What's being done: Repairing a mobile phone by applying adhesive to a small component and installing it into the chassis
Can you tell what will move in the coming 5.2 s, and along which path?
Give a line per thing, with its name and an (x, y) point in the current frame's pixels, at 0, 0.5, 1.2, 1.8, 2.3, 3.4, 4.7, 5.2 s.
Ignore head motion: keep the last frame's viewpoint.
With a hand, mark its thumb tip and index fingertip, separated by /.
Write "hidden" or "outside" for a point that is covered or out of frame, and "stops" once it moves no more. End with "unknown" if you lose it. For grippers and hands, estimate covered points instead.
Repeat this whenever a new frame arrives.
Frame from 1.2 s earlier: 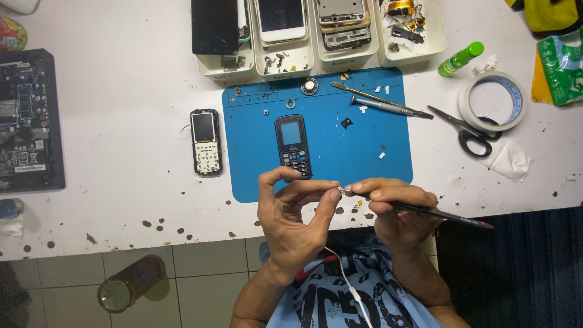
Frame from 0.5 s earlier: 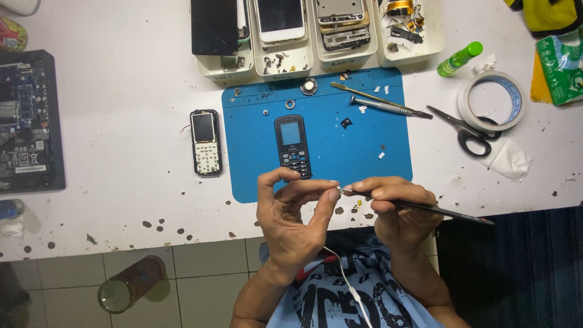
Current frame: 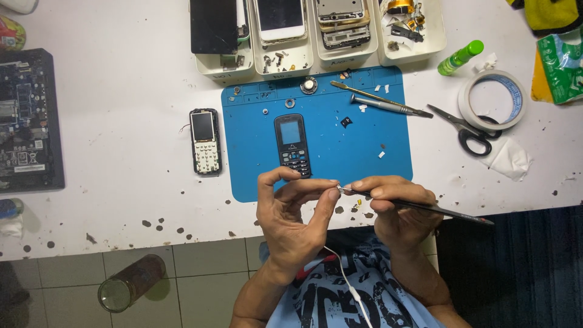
long black tweezers: (419, 206) (419, 204) (420, 204) (419, 204) (417, 207) (422, 194) (405, 184) (402, 181)
small piece of white adhesive tape: (340, 188) (339, 187) (340, 188) (340, 188) (341, 188) (341, 189) (331, 193) (333, 203)
left hand: (336, 190)/(299, 174) (336, 189)/(299, 174) (336, 190)/(301, 176) (335, 190)/(300, 176) (335, 190)/(300, 176) (345, 200)/(330, 178) (337, 199)/(329, 182) (332, 208)/(330, 198)
right hand: (375, 204)/(372, 198) (377, 204)/(373, 197) (378, 204)/(374, 197) (380, 206)/(376, 197) (373, 204)/(372, 198) (385, 197)/(377, 185) (365, 187)/(362, 187) (371, 188)/(364, 188)

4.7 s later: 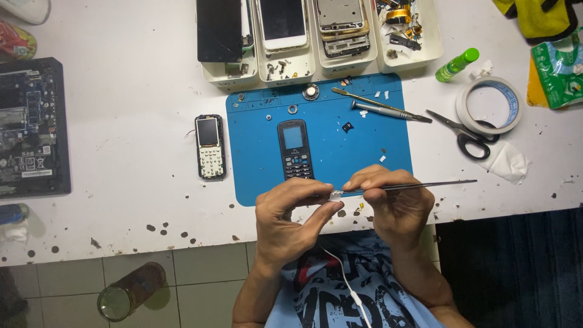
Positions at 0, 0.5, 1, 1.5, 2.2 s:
small piece of white adhesive tape: (335, 196) (337, 205) (333, 213) (325, 208) (329, 214)
left hand: (340, 201)/(333, 185) (335, 210)/(335, 200) (326, 201)/(331, 211) (316, 202)/(322, 206) (314, 211)/(324, 209)
right hand: (368, 189)/(365, 190) (374, 190)/(367, 191) (370, 197)/(364, 198) (384, 204)/(374, 203) (364, 206)/(358, 202)

